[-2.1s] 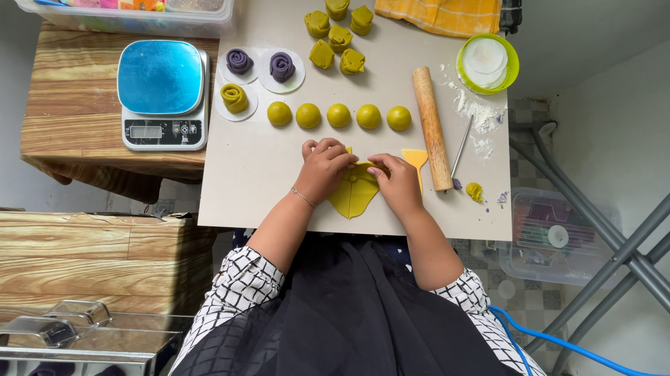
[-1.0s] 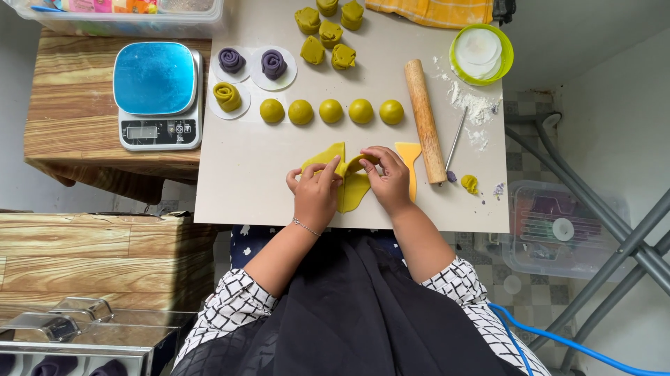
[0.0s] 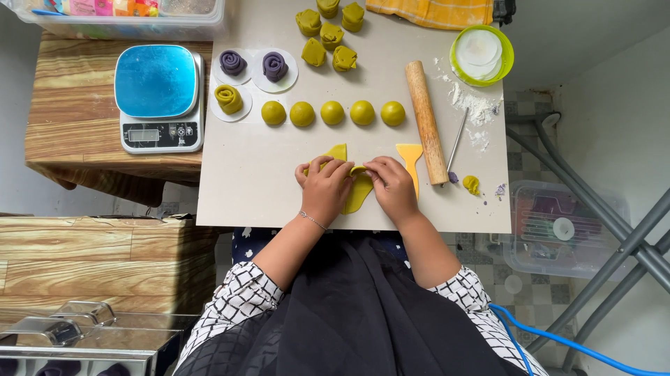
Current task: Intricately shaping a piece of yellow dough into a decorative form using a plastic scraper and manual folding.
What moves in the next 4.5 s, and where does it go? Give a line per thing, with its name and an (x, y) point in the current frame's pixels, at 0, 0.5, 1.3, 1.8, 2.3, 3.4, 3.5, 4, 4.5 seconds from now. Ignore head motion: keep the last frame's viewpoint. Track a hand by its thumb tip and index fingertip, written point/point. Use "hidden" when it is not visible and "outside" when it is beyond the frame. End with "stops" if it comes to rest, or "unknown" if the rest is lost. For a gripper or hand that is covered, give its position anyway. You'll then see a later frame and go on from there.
flattened yellow dough piece: (353, 181) (348, 181) (347, 180) (348, 177) (346, 179) (343, 171) (343, 170) (346, 172) (348, 176)
left hand: (350, 176)/(352, 168) (348, 175)/(346, 165) (346, 171)/(343, 170) (352, 175)/(344, 174) (341, 170)/(342, 168) (336, 180)/(336, 168) (341, 185)/(339, 167) (348, 181)/(336, 154) (345, 173)/(342, 147)
right hand: (367, 169)/(364, 164) (357, 186)/(359, 178) (357, 188)/(359, 174) (349, 176)/(356, 168) (349, 181)/(351, 162) (348, 177)/(351, 165) (348, 176)/(352, 164) (351, 177)/(356, 166) (353, 174)/(354, 168)

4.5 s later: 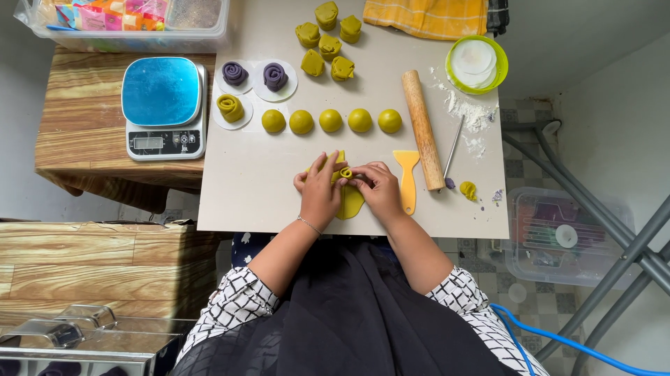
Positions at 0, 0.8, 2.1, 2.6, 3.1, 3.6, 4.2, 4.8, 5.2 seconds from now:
left hand: (342, 179)/(339, 154) (344, 179)/(346, 155) (341, 179)/(341, 159) (345, 174)/(343, 166) stops

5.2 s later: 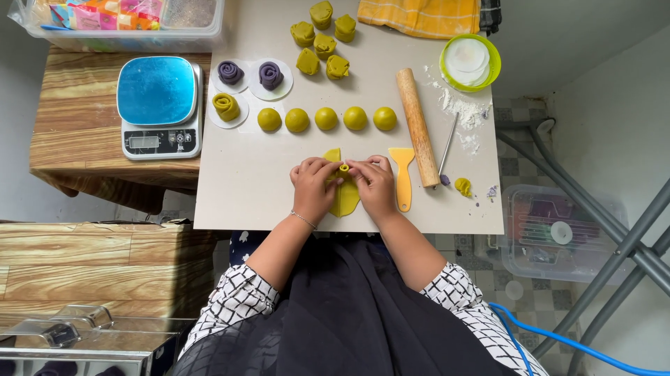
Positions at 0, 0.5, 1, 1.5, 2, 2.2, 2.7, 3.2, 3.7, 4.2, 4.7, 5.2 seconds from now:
yellow-orange plastic scraper: (402, 174) (402, 174) (402, 174) (403, 167) (398, 177) (406, 188) (385, 197) (375, 202) (376, 199) (373, 207) (383, 202) (384, 182)
left hand: (339, 179)/(341, 165) (337, 174)/(340, 165) (322, 174)/(332, 155) (339, 178)/(339, 170) (334, 189)/(334, 173) (334, 199)/(335, 186) (336, 200)/(340, 196) (339, 202)/(335, 190) (347, 211)/(349, 196) (345, 211)/(345, 199) (347, 216)/(351, 204) (352, 217)/(355, 197)
right hand: (351, 169)/(347, 164) (349, 176)/(351, 167) (370, 164)/(366, 155) (395, 190)/(405, 180) (410, 196)/(414, 189) (417, 204)/(419, 188) (397, 207)/(395, 193) (377, 205)/(375, 193) (382, 200)/(377, 191) (378, 208)/(374, 199) (392, 203)/(387, 195) (393, 185)/(388, 175)

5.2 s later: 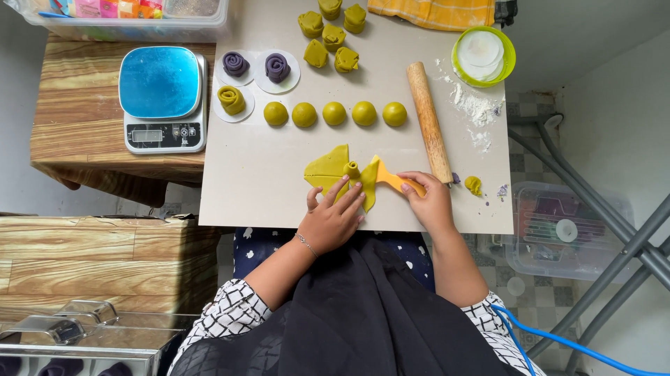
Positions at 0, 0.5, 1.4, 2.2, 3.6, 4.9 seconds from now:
yellow-orange plastic scraper: (394, 180) (407, 166) (400, 169) (371, 132) (345, 134) (345, 137)
left hand: (361, 216)/(365, 195) (365, 211)/(369, 186) (350, 202)/(355, 189) (340, 198)/(339, 175) (336, 195)/(335, 177) (343, 198)/(339, 170)
right hand: (403, 183)/(398, 173) (421, 178)/(422, 166) (411, 182)/(413, 169) (382, 125)/(376, 122) (349, 121)/(348, 116) (341, 138)/(343, 130)

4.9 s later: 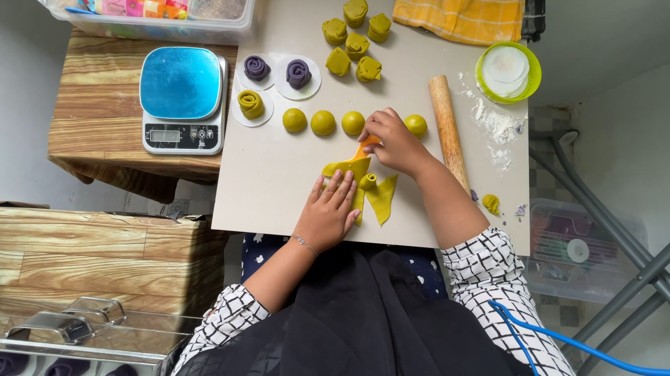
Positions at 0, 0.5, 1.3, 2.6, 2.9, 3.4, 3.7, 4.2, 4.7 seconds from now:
yellow-orange plastic scraper: (364, 148) (366, 145) (447, 161) (480, 217) stops
thin metal rod: hidden hidden hidden hidden hidden hidden (464, 141) (453, 146) (415, 163)
left hand: (360, 211)/(357, 182) (362, 211)/(357, 182) (366, 200)/(361, 173) (370, 196)/(354, 164) (367, 197)/(354, 166) (363, 194)/(353, 167) (362, 192)/(355, 166) (342, 185)/(337, 166) (379, 237)/(389, 220)
right hand: (361, 149)/(363, 142) (363, 149)/(366, 141) (445, 159)/(456, 152) (471, 207)/(479, 193) (467, 205)/(465, 183) (459, 177)/(463, 176) (478, 170)/(480, 170) (459, 176)/(454, 170) (427, 195)/(420, 181)

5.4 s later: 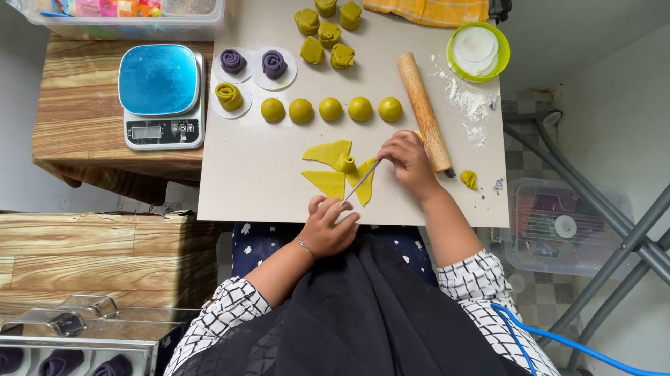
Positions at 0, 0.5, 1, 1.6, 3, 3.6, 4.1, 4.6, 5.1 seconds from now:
thin metal rod: (361, 182) (366, 173) (364, 164) (363, 166) (367, 166) stops
left hand: (359, 226)/(358, 217) (348, 200)/(356, 187) (367, 218)/(379, 200) (348, 206)/(363, 186) (350, 208)/(365, 185) (352, 209)/(366, 185) (354, 208)/(371, 187) (354, 199)/(368, 184) (356, 205)/(369, 184)
right hand: (381, 153)/(377, 160) (373, 153)/(367, 159) (365, 161)/(363, 157) (361, 162)/(361, 159) (366, 163)/(367, 159) (367, 164)/(367, 156) (373, 158)/(373, 158) stops

